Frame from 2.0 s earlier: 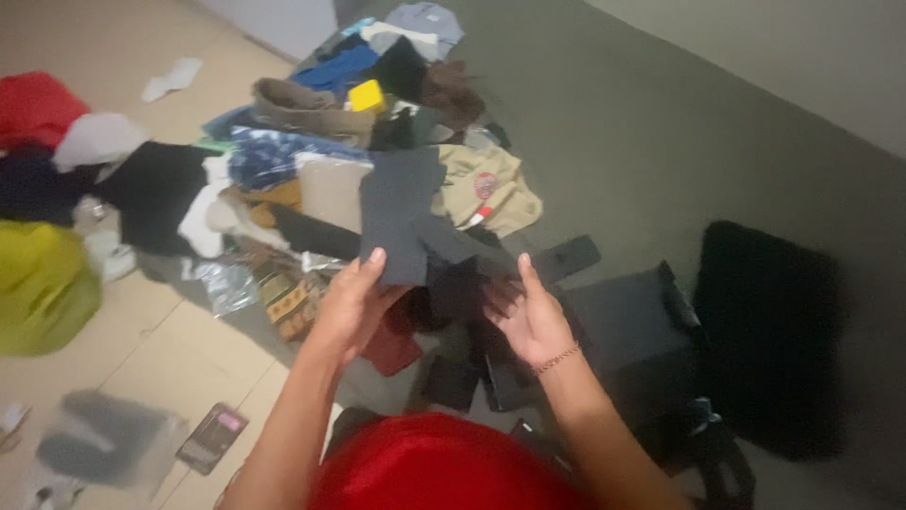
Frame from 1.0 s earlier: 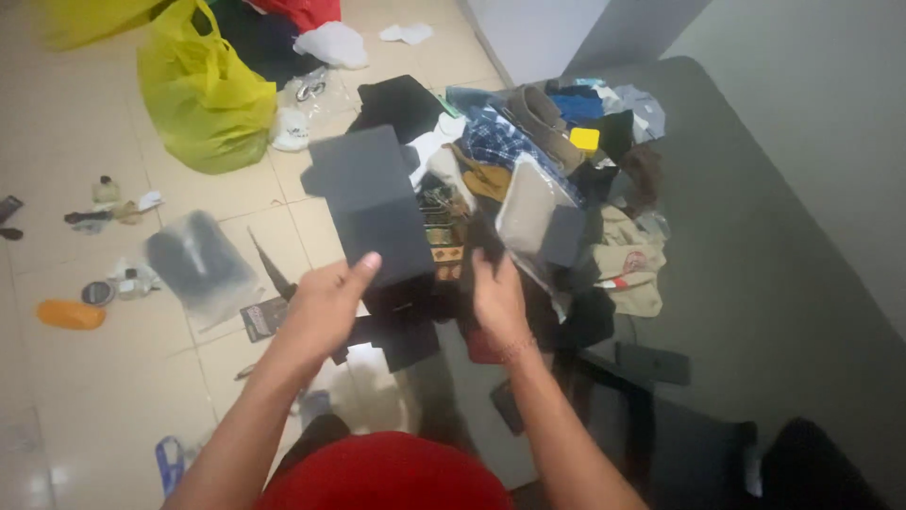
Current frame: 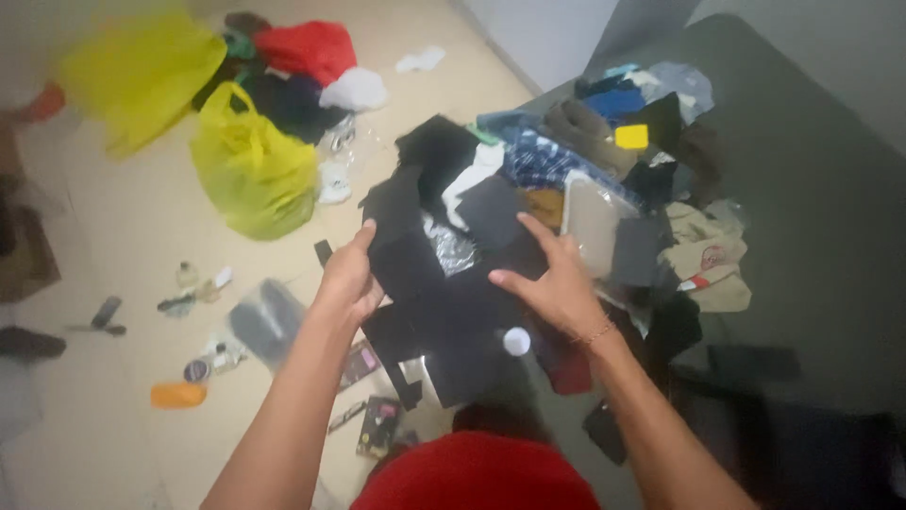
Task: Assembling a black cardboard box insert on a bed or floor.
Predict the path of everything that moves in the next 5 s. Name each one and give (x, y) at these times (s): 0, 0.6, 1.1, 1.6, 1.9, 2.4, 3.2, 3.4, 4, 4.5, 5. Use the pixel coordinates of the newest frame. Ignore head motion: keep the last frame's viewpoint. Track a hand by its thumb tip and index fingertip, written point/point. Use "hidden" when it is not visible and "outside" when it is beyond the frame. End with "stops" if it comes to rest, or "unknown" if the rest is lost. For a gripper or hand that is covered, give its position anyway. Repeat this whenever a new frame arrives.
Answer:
black cardboard box insert: (446, 297) (537, 234) (564, 208) (610, 196) (639, 189) (668, 191) (641, 205) (645, 197) (645, 181) (605, 228) (570, 267)
left hand: (369, 221)/(386, 239) (489, 140)/(499, 159) (526, 118)/(531, 139) (602, 128)/(592, 93) (644, 196)/(682, 110) (640, 180)/(638, 140) (627, 180)/(626, 172) (627, 183)/(627, 169) (617, 183)/(649, 123) (560, 268)/(596, 210) (541, 288)/(530, 259)
right hand: (494, 280)/(522, 213) (606, 210)/(597, 180) (618, 224)/(614, 192) (635, 201)/(631, 176) (647, 197)/(649, 136) (749, 177)/(752, 140) (690, 186)/(709, 186) (691, 198)/(712, 194) (670, 204)/(685, 204) (603, 266)/(637, 235) (588, 310)/(610, 292)

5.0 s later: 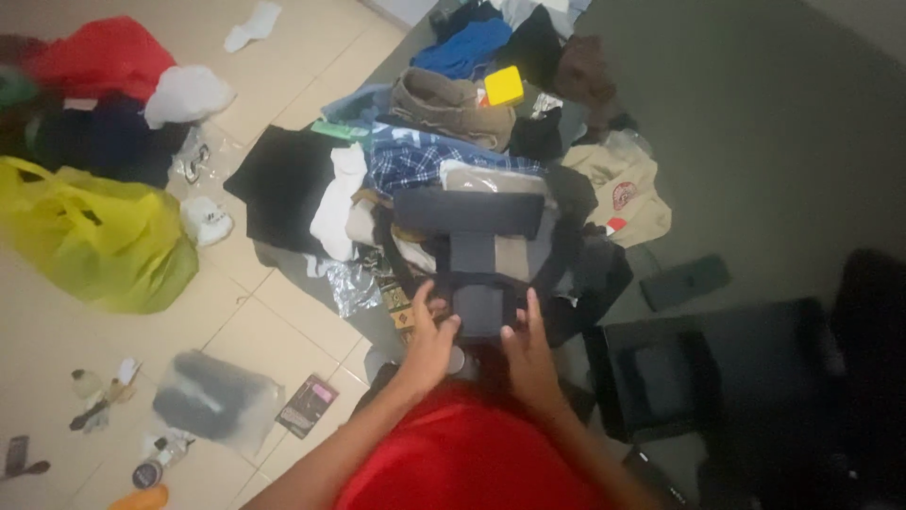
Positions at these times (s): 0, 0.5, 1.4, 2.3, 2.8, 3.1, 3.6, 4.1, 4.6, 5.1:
black cardboard box insert: (476, 280) (470, 303) (468, 317) (469, 311) (471, 305) (469, 304) (469, 300) (467, 296) stops
left hand: (452, 315)/(431, 283) (443, 326)/(450, 305) (443, 329)/(450, 329) (436, 316)/(444, 323) (443, 310)/(451, 314) (435, 306)/(447, 314) (437, 307)/(445, 311) (437, 302)/(444, 310) (437, 302)/(441, 304) (439, 303)/(442, 302)
right hand: (506, 329)/(526, 293) (485, 351)/(498, 313) (492, 356)/(488, 335) (528, 321)/(531, 321) (517, 311)/(529, 292) (511, 308)/(536, 289) (513, 308)/(488, 311) (508, 309)/(500, 304) (498, 322)/(491, 308) (503, 324)/(495, 328)

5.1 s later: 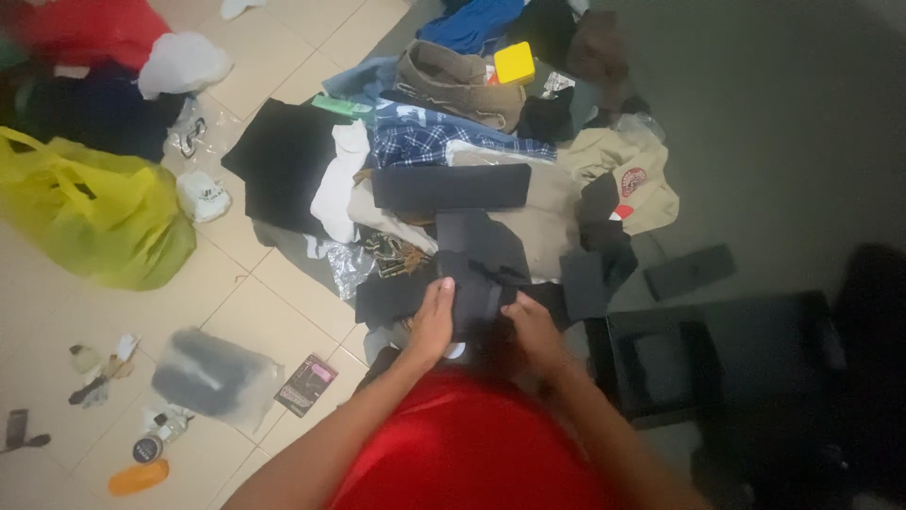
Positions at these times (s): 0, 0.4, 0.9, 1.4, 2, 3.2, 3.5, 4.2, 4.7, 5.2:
left hand: (444, 282)/(446, 280) (439, 276)/(451, 284) (438, 271)/(448, 276) (461, 271)/(458, 269) (477, 280)/(467, 266) (462, 263)/(460, 271) (466, 265)/(465, 273) (461, 264)/(461, 269) (460, 259)/(456, 271) (473, 275)/(454, 270)
right hand: (509, 307)/(500, 311) (501, 316)/(499, 287) (528, 285)/(519, 273) (533, 291)/(540, 273) (523, 295)/(530, 279) (521, 284)/(534, 261) (529, 271)/(535, 255) (536, 259)/(527, 264) (500, 272)/(510, 257) (505, 272)/(514, 257)

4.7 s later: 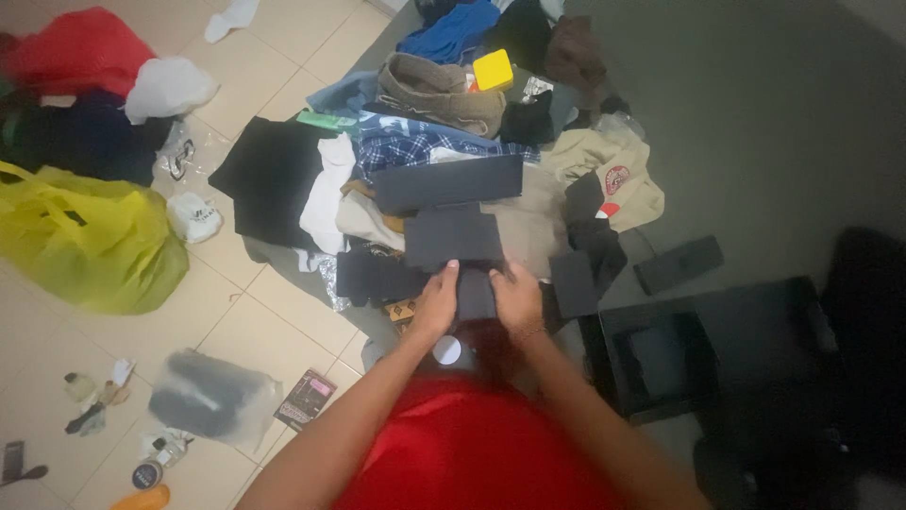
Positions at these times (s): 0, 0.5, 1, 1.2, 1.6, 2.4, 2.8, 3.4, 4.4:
left hand: (449, 262)/(447, 274) (464, 277)/(445, 274) (460, 282)/(444, 275) (458, 279)/(452, 285) (445, 265)/(444, 280) (442, 256)/(451, 275) (441, 257)/(450, 276) (437, 265)/(453, 275) (437, 270)/(435, 272)
right hand: (491, 272)/(500, 257) (495, 272)/(503, 257) (489, 274)/(500, 261) (496, 264)/(500, 258) (498, 261)/(499, 259) (502, 251)/(489, 261) (488, 255)/(480, 262) (489, 251)/(482, 259) (495, 259)/(493, 264)

